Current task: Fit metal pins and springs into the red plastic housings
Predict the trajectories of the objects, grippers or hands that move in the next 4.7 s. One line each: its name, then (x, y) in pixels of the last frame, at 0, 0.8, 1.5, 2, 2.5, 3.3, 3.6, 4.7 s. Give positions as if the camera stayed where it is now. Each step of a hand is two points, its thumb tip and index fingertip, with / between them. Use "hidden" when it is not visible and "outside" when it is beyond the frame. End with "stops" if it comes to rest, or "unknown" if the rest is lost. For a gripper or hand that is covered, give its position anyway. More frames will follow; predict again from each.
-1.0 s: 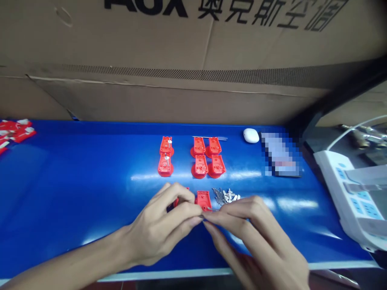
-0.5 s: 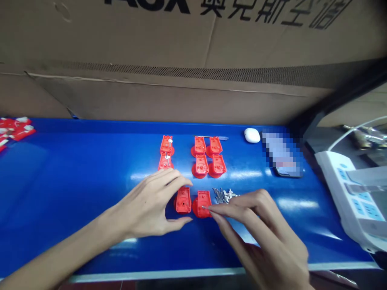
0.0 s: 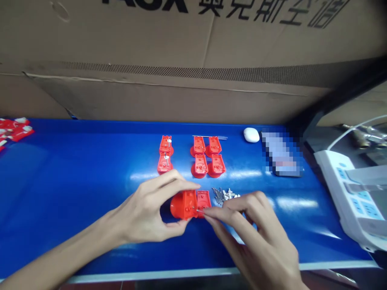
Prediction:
red plastic housing: (184, 205) (186, 210) (185, 196) (184, 195) (188, 196) (191, 196) (191, 196) (187, 197)
thin metal spring: (199, 211) (199, 212) (198, 208) (195, 207) (199, 207) (193, 212) (192, 214) (198, 203)
left hand: (185, 212)/(201, 190) (187, 214)/(205, 192) (186, 199)/(203, 184) (190, 206)/(201, 186) (196, 214)/(202, 186) (195, 204)/(204, 185) (194, 199)/(203, 184) (196, 211)/(197, 186)
right hand: (216, 216)/(207, 213) (216, 218)/(206, 211) (214, 214)/(205, 209) (209, 212)/(202, 206) (214, 215)/(205, 208) (208, 221)/(198, 211) (206, 223)/(197, 214) (209, 213)/(202, 209)

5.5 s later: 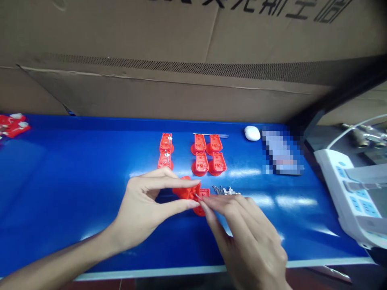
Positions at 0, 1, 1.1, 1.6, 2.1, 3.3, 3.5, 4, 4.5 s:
red plastic housing: (187, 191) (188, 192) (188, 192) (189, 193) (195, 205) (184, 196) stops
thin metal spring: (198, 197) (198, 197) (198, 197) (198, 199) (204, 223) (194, 201) (192, 205) (189, 205) (189, 203)
left hand: (196, 203)/(198, 182) (197, 208)/(199, 187) (198, 208)/(200, 187) (198, 204)/(199, 183) (199, 213)/(201, 179) (185, 206)/(192, 185) (183, 208)/(193, 187) stops
right hand: (209, 209)/(203, 205) (206, 205)/(208, 215) (205, 205)/(210, 219) (205, 205)/(210, 210) (206, 220)/(206, 192) (212, 222)/(214, 184) (209, 220)/(207, 185) (210, 214)/(205, 184) (211, 212)/(207, 182)

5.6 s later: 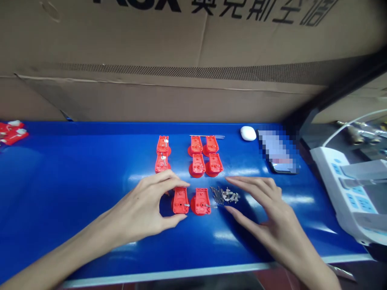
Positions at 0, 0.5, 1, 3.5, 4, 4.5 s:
white-tipped metal pin: hidden hidden hidden (199, 236) (197, 231) (190, 210)
white-tipped metal pin: hidden hidden hidden (205, 240) (209, 237) (229, 210)
left hand: (181, 211)/(188, 190) (187, 212)/(201, 185) (185, 212)/(196, 186) (205, 251)/(210, 242) (201, 240)/(206, 235) (194, 215)/(202, 211)
right hand: (231, 205)/(227, 181) (235, 205)/(230, 185) (242, 204)/(239, 197) unknown

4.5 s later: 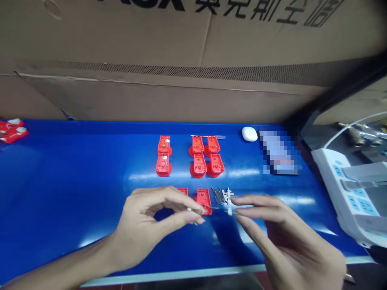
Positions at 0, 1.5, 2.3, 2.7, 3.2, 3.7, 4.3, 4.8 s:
white-tipped metal pin: (192, 211) (175, 179) (179, 184) (179, 184) (184, 193) (188, 202) (197, 222) (199, 224)
white-tipped metal pin: (231, 211) (221, 208) (217, 210) (217, 209) (219, 208) stops
left hand: (196, 217)/(204, 212) (182, 182)/(192, 178) (190, 190)/(183, 185) (189, 191)/(184, 184) (189, 191)/(193, 186) (195, 207)/(190, 196) (193, 226)/(188, 226) (196, 225)/(197, 224)
right hand: (239, 217)/(238, 217) (226, 214)/(226, 208) (219, 216)/(220, 212) (218, 214)/(218, 211) (218, 213)/(219, 209) (227, 219)/(227, 207) (208, 224)/(206, 224) (209, 224)/(208, 223)

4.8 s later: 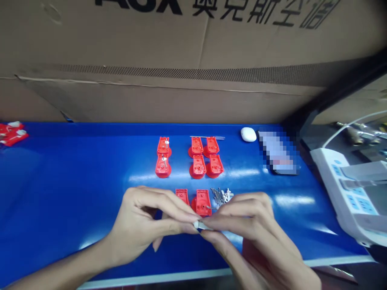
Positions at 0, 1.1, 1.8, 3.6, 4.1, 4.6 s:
white-tipped metal pin: (198, 225) (192, 209) stops
left hand: (195, 227)/(196, 225) (191, 208)/(198, 209) (188, 207)/(194, 211) (195, 223)/(195, 193) (194, 221)/(196, 192) (189, 220)/(194, 188)
right hand: (208, 225)/(207, 224) (201, 210)/(197, 210) (193, 209)/(191, 209) unknown

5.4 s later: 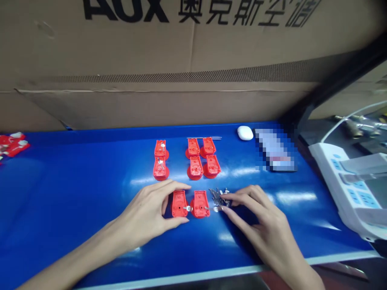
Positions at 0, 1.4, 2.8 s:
right hand: (229, 208)/(222, 197) (218, 192)/(218, 198) (217, 200)/(216, 199)

